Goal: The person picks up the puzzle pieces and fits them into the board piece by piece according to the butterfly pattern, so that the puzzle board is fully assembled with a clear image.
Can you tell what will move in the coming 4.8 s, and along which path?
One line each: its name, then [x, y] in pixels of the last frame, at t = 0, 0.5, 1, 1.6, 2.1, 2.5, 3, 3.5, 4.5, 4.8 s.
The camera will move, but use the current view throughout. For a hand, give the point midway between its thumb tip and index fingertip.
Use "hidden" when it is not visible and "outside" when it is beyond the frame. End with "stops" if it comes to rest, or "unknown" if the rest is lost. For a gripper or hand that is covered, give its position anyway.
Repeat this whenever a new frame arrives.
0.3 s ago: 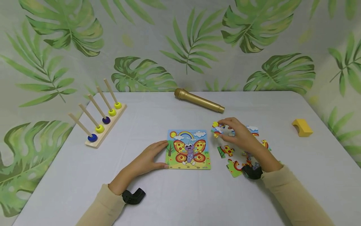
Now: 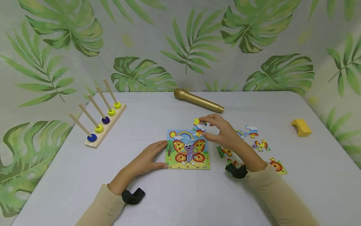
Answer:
sun corner puzzle piece: [200, 126] [176, 136] stops
rainbow puzzle piece: [240, 134] [240, 134] [240, 134] [240, 134] [240, 134] [240, 134] [240, 134] [240, 134] [237, 130] [229, 125]
right hand: [203, 127] [181, 137] [179, 137] [179, 136] [178, 135] [201, 124] [234, 123] [236, 129] [236, 129] [228, 125]

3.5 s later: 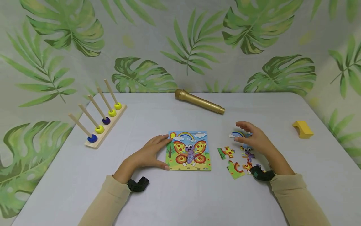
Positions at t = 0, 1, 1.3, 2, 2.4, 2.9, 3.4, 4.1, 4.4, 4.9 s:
rainbow puzzle piece: [238, 135] [238, 131] [231, 126] [189, 137] stops
right hand: [237, 130] [237, 130] [229, 126] [190, 137] [186, 138] [185, 138] [184, 138] [190, 138] [194, 133] [234, 120]

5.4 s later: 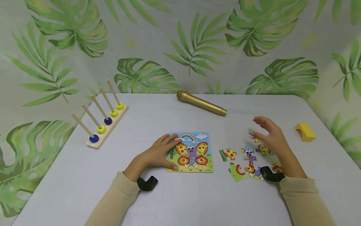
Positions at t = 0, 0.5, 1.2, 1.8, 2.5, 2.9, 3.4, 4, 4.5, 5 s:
cloud corner puzzle piece: [254, 135] [255, 134] [256, 132] [224, 129] [202, 139] stops
right hand: [253, 125] [255, 132] [255, 131] [222, 132] [201, 140] [200, 141] [199, 142] [198, 142] [198, 142] [215, 132]

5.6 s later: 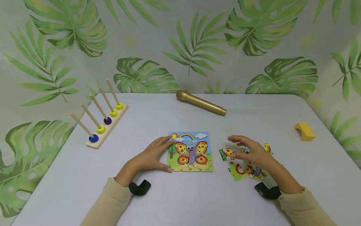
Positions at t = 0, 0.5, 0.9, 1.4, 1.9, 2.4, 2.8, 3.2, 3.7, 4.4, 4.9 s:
tree and wing puzzle piece: [227, 154] [228, 154] [228, 153] [219, 145] [184, 148] [178, 149] stops
right hand: [231, 146] [231, 152] [230, 153] [222, 146] [189, 150] [181, 150] [181, 149] [181, 150] [182, 149] [222, 138] [247, 143]

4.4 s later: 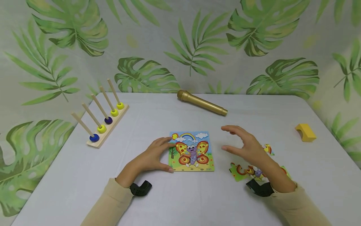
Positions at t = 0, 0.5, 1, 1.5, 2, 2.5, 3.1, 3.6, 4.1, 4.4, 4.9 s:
butterfly face puzzle piece: [249, 154] [249, 154] [250, 154] [250, 154] [249, 154] [233, 145] [194, 151] [192, 151] stops
right hand: [224, 138] [248, 144] [251, 150] [249, 152] [247, 153] [231, 145] [195, 149] [192, 148] stops

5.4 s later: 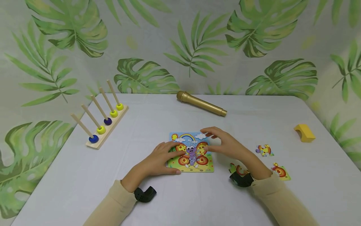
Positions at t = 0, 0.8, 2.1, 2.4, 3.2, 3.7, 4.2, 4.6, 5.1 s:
yellow wing puzzle piece with purple tab: [265, 150] [265, 150] [263, 152] [263, 149] [216, 147] [203, 151] stops
right hand: [205, 139] [263, 140] [261, 151] [261, 149] [215, 148] [201, 150] [199, 150] [199, 150] [203, 150]

